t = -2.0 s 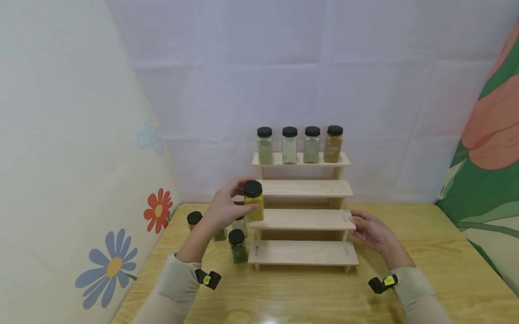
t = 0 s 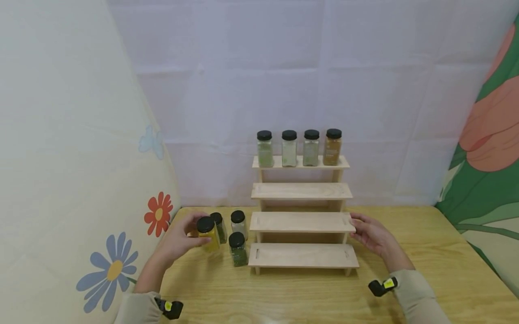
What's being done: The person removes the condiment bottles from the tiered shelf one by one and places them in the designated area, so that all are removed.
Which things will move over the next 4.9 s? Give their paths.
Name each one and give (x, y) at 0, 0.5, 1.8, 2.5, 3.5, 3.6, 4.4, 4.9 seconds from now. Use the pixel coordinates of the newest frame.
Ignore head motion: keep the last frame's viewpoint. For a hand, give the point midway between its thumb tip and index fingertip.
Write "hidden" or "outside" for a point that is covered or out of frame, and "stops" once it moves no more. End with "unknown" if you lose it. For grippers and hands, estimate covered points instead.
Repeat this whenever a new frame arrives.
yellow spice jar with black lid: (208, 235) (210, 245) (215, 253) stops
left hand: (195, 226) (197, 233) (203, 233) (225, 189) (240, 147) (241, 145) (251, 138) (250, 138)

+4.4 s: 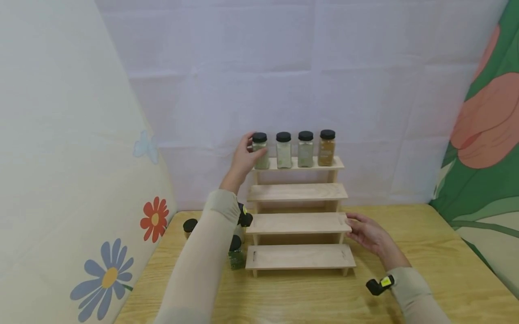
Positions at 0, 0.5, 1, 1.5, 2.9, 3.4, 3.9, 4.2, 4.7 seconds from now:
pale green spice jar with black lid: (260, 151) (260, 152) (250, 159) (238, 175) (196, 213) (186, 223) (181, 233) (181, 238) (182, 246)
left hand: (245, 140) (245, 140) (237, 148) (226, 164) (183, 201) (174, 211) (168, 222) (167, 226) (168, 233)

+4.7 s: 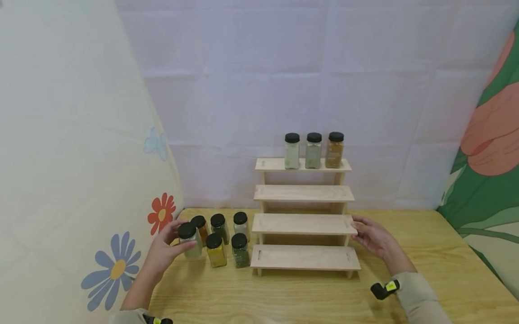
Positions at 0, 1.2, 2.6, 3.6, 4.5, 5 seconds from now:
left hand: (176, 229) (179, 239) (177, 226) (218, 176) (243, 151) (259, 146)

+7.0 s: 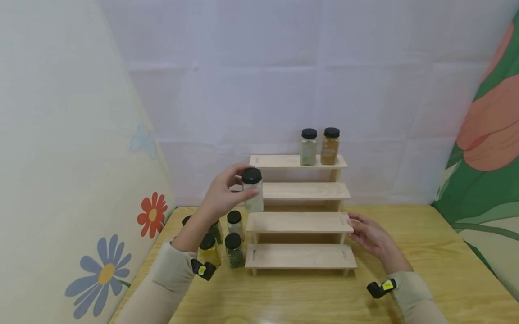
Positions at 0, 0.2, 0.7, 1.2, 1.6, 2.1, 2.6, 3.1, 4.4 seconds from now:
white spice jar with black lid: hidden (243, 201) (231, 226) (229, 246) (228, 261) (230, 273) stops

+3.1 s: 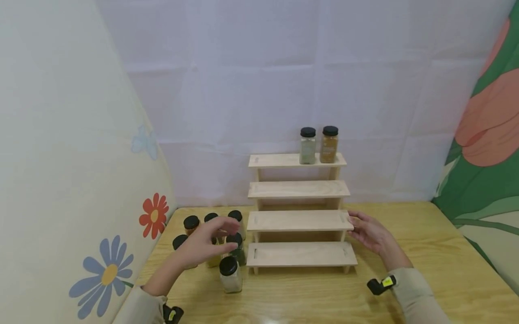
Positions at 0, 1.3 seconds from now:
left hand: (224, 233) (276, 156)

